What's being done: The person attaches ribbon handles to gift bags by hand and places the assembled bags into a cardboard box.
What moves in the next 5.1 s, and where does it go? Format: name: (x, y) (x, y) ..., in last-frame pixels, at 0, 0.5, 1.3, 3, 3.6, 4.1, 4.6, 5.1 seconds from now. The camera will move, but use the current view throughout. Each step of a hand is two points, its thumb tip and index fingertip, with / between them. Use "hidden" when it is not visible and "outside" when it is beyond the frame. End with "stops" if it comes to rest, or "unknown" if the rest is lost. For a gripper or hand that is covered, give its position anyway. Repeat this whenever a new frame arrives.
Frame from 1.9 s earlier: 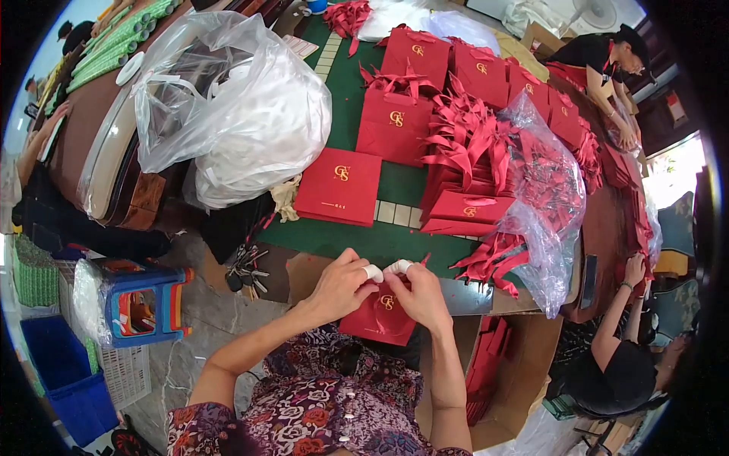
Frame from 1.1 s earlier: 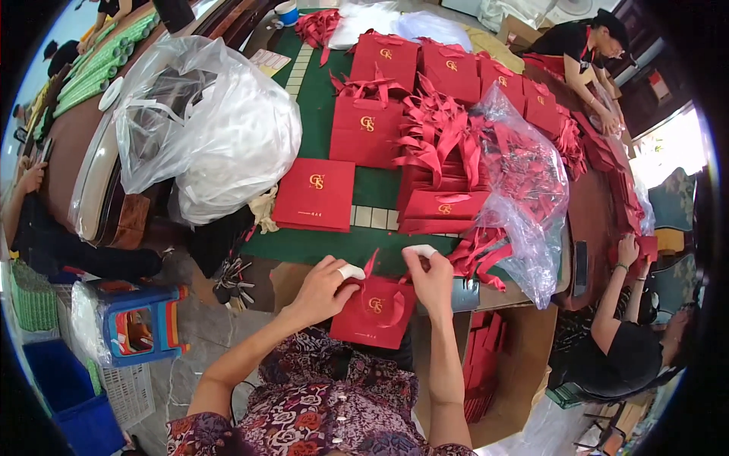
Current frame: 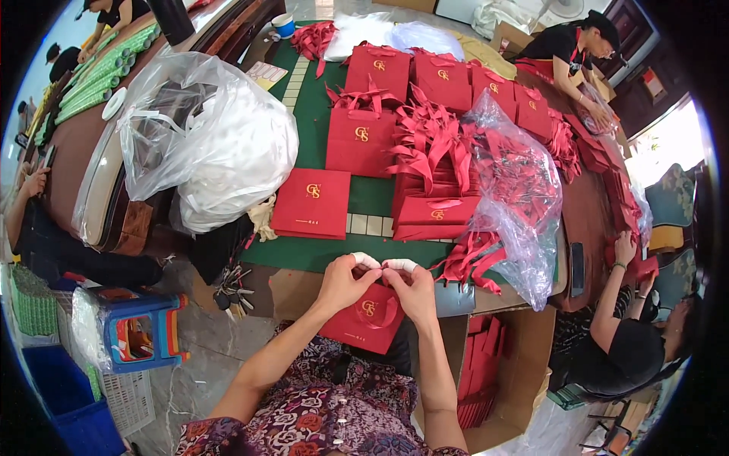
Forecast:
red gift bag with gold logo: (363, 319) (364, 318) (375, 324) (376, 300) (374, 304) (377, 305) (380, 312) (369, 309)
red ribbon handle: (386, 308) (389, 306) (409, 278) (383, 239) (385, 249) (381, 251) (384, 258) (374, 264)
red ribbon handle: hidden hidden hidden (451, 264) (437, 275) (431, 272) (382, 295) (376, 294)
left hand: (378, 271)/(376, 268) (380, 275)/(378, 271) (354, 331)/(353, 297) (380, 288)/(381, 262) (376, 288)/(382, 271) (378, 290)/(381, 276) (384, 300)/(383, 290) (375, 301)/(376, 299)
right hand: (387, 271)/(385, 265) (390, 272)/(385, 267) (427, 252)/(423, 252) (428, 284)/(433, 279) (391, 290)/(397, 287) (390, 286)/(396, 281) (393, 287)/(392, 281) (380, 288)/(383, 286)

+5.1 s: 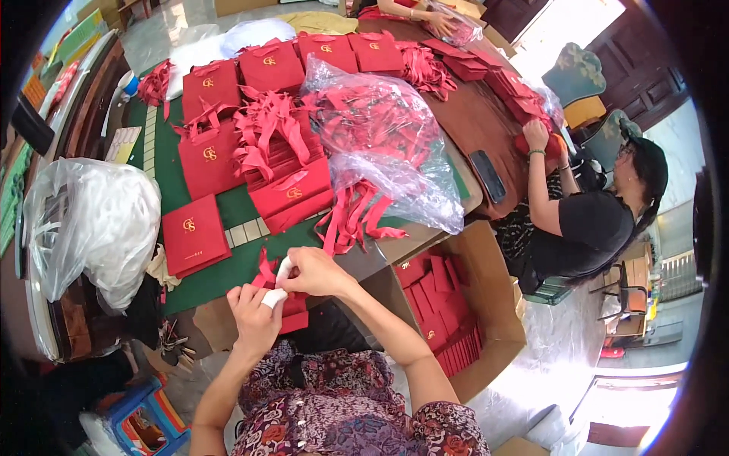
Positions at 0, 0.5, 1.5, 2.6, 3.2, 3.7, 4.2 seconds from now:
red gift bag with gold logo: (287, 308) (281, 310) (258, 303) (254, 311) (260, 317) (261, 320) (264, 312)
red ribbon handle: (264, 266) (258, 266) (248, 260) (247, 260) (251, 260) stops
red ribbon handle: (285, 292) (300, 291) (286, 295) (283, 273) (287, 275) stops
left hand: (285, 299)/(282, 296) (276, 294)/(267, 288) (278, 316)/(290, 304) (230, 298)/(222, 281) (238, 301)/(232, 290) (236, 301)/(236, 295) (243, 298)/(240, 292)
right hand: (285, 285)/(288, 281) (293, 238)/(294, 234) (279, 274)/(280, 273) (251, 297)/(253, 290) (250, 298)/(257, 295) stops

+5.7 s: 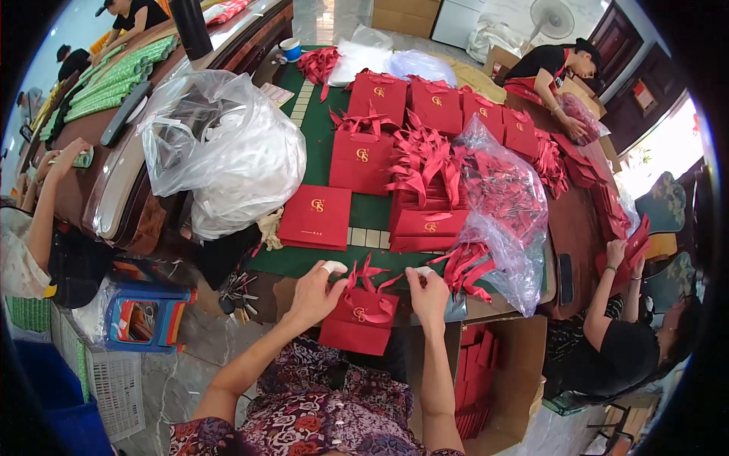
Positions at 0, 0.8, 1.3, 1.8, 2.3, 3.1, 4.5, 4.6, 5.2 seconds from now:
red gift bag with gold logo: (359, 320) (363, 319) (371, 326) (352, 293) (356, 159) (357, 163) (359, 177) stops
red gift bag with gold logo: (314, 215) (314, 215) (314, 215) (314, 215) (314, 215) (314, 215) (351, 305) stops
red ribbon handle: (385, 306) (373, 309) (401, 278) (366, 224) (360, 112) hidden hidden hidden hidden
left hand: (347, 283)/(342, 270) (366, 283)/(359, 269) (357, 320)/(354, 289) (337, 277)/(338, 248) (339, 148)/(333, 137) (335, 154)/(319, 144) (365, 297)/(365, 273) stops
right hand: (406, 270)/(411, 275) (374, 275)/(372, 269) (415, 257)/(412, 254) (416, 277)/(418, 267) (397, 291)/(396, 284) (395, 293)/(394, 283) (393, 313)/(395, 307) (398, 313)/(400, 308) (431, 317)/(435, 312)

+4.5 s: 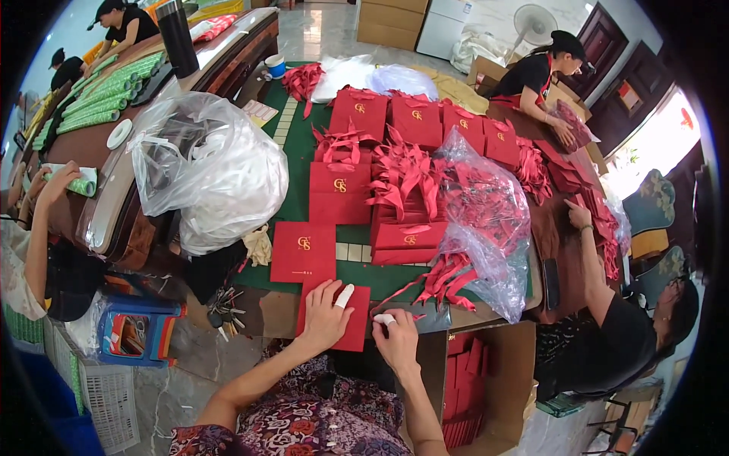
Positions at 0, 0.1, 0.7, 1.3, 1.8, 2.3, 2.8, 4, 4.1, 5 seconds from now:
red gift bag with gold logo: (335, 317) (335, 316) (338, 316) (336, 330) (334, 335) (333, 338) (335, 335) (341, 332) (340, 332) (332, 326)
red ribbon handle: (395, 295) (395, 294) (386, 299) (394, 286) (381, 284) (374, 284) (371, 286) (396, 289) stops
left hand: (349, 310)/(348, 286) (347, 309)/(346, 285) (348, 309)/(346, 282) (350, 316)/(346, 298) (346, 310)/(348, 303) (341, 309)/(345, 300) (338, 313)/(345, 307) (350, 325)/(354, 318) stops
right hand: (377, 324)/(379, 319) (382, 324)/(384, 319) (416, 327)/(419, 322) (365, 304)/(368, 298) (361, 312)/(366, 306) (353, 319)/(359, 313) (349, 326)/(352, 322) (371, 308)/(368, 301) (370, 318)/(368, 310) (356, 311)/(355, 308)

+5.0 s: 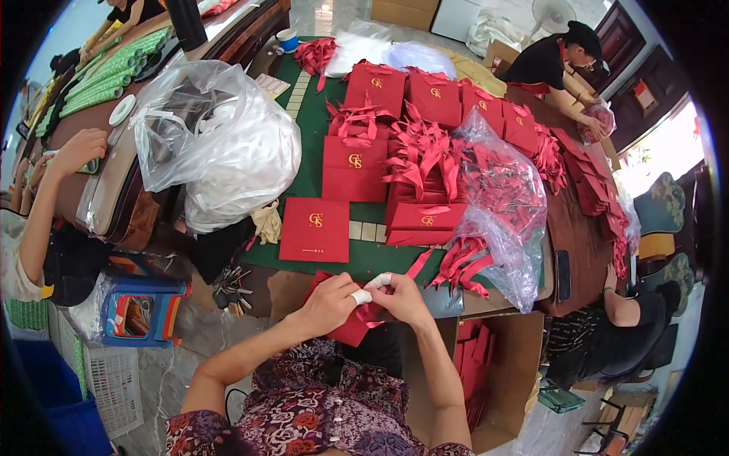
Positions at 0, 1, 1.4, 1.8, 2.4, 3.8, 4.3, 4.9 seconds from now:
red gift bag with gold logo: (345, 310) (344, 316) (341, 323) (342, 322) (344, 322) (355, 320) (362, 321) (361, 330)
red ribbon handle: (412, 271) (375, 290) (377, 290) (379, 291) (381, 292) (367, 302) (379, 311) (379, 317)
left hand: (360, 305)/(365, 300) (332, 303)/(327, 281) (330, 303)/(326, 289) (326, 296)/(326, 292) (333, 297)/(336, 293) (348, 309)/(350, 295) (348, 308)/(354, 299) (360, 290)/(350, 284)
right hand: (368, 293)/(367, 289) (409, 273)/(413, 273) (344, 300)/(345, 294) (347, 306)/(347, 299) (344, 307)/(346, 300) (362, 295)/(362, 291) (365, 281)/(365, 283) (375, 285)/(381, 281)

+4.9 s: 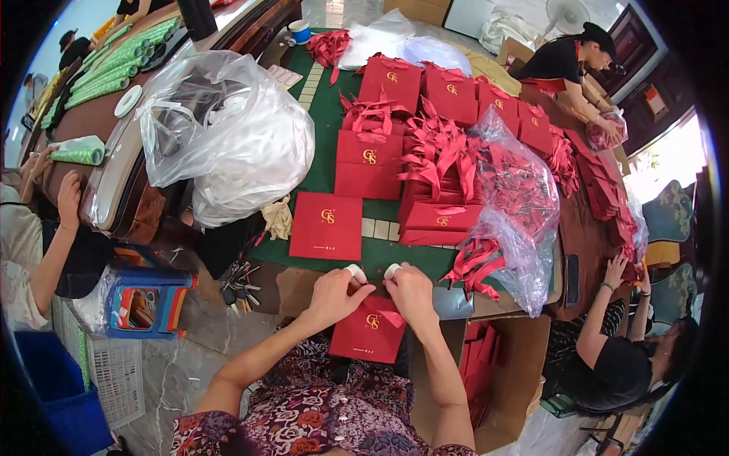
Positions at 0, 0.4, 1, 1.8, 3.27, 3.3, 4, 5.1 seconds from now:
red gift bag with gold logo: (369, 328) (369, 329) (371, 322) (372, 339) (376, 303) (376, 303) (380, 305) (381, 308)
red ribbon handle: (388, 316) (386, 323) (385, 313) (400, 288) (369, 246) (370, 246) (369, 254) (369, 255)
red ribbon handle: hidden hidden hidden hidden (461, 264) (462, 264) (442, 278) (446, 278)
left hand: (370, 288)/(360, 282) (370, 285)/(362, 275) (376, 289)/(369, 270) (354, 336)/(356, 310) (373, 294)/(375, 276) (373, 292)/(375, 273) (376, 292)/(385, 276) (383, 293)/(388, 282)
right hand: (385, 283)/(391, 279) (388, 277)/(388, 272) (391, 278)/(388, 276) (417, 263)/(416, 259) (446, 283)/(448, 273) (445, 282)/(447, 272) (394, 287)/(404, 287) (403, 285)/(405, 280)

